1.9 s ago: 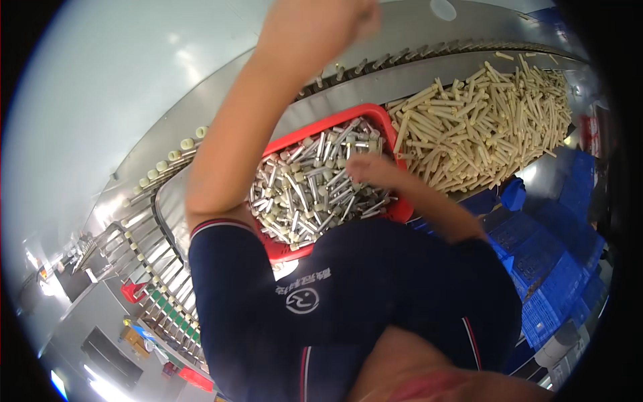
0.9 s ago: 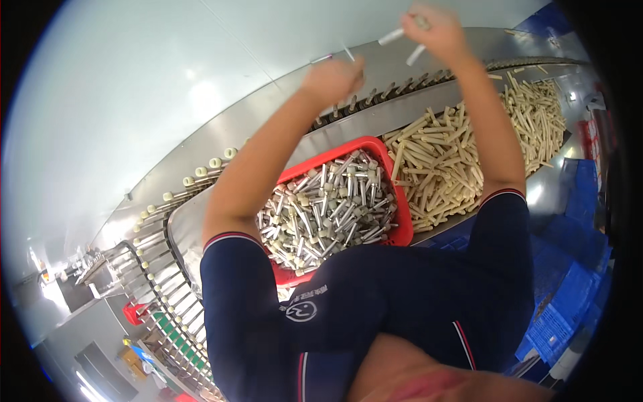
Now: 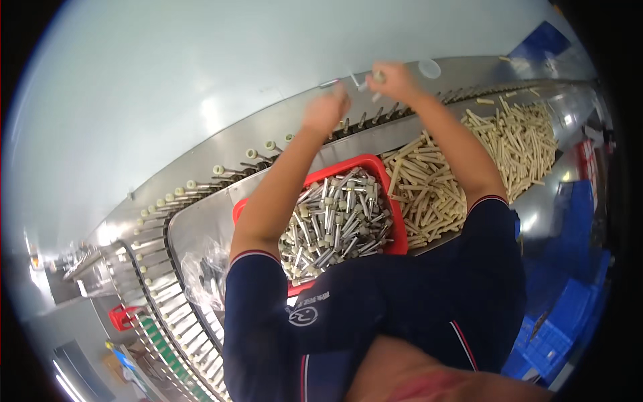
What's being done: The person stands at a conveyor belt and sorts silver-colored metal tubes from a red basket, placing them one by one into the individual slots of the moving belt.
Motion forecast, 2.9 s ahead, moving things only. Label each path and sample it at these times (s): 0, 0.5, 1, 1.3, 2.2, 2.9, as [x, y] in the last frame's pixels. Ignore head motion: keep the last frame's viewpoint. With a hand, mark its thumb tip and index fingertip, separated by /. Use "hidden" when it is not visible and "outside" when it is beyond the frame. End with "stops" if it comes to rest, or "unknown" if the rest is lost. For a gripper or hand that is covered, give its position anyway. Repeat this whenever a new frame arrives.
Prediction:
left hand: [349, 103]/[336, 94] [321, 217]/[315, 196] [349, 122]/[343, 111] [348, 166]/[346, 150] [325, 97]/[312, 93] [320, 139]/[315, 125]
right hand: [366, 82]/[377, 76] [363, 193]/[352, 173] [370, 84]/[378, 79] [365, 201]/[369, 186] [364, 84]/[377, 95] [328, 125]/[325, 108]

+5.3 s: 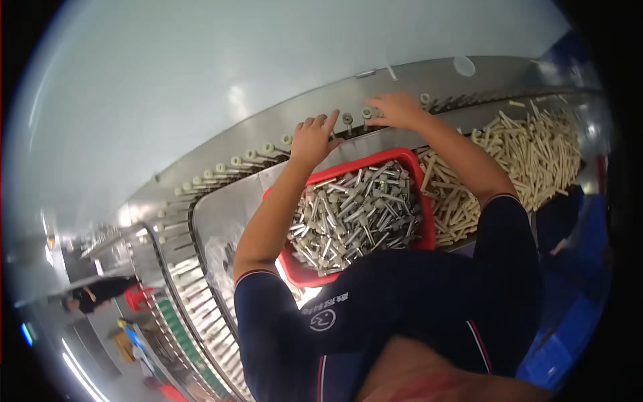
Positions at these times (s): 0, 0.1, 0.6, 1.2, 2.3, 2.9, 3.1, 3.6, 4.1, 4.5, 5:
bunch of silver capped tubes: hidden hidden [416, 175] [479, 96] hidden hidden hidden hidden hidden hidden hidden
bunch of silver capped tubes: hidden hidden hidden hidden hidden hidden hidden [417, 177] [446, 85] hidden hidden
left hand: [344, 136]/[340, 114] [357, 129]/[352, 115] [357, 186]/[349, 172] [440, 110]/[440, 101] [450, 88]/[436, 75] [411, 132]/[413, 112] [409, 115]/[405, 103] [378, 191]/[383, 172] [403, 85]/[396, 85] [352, 204]/[347, 183] [285, 232]/[273, 226]
right hand: [378, 118]/[375, 94] [395, 123]/[390, 102] [410, 190]/[411, 165] [475, 95]/[479, 86] [481, 82]/[483, 76] [418, 114]/[422, 98] [418, 98]/[427, 92] [408, 185]/[407, 159] [440, 73]/[450, 79] [410, 198]/[410, 185] [422, 215]/[432, 205]

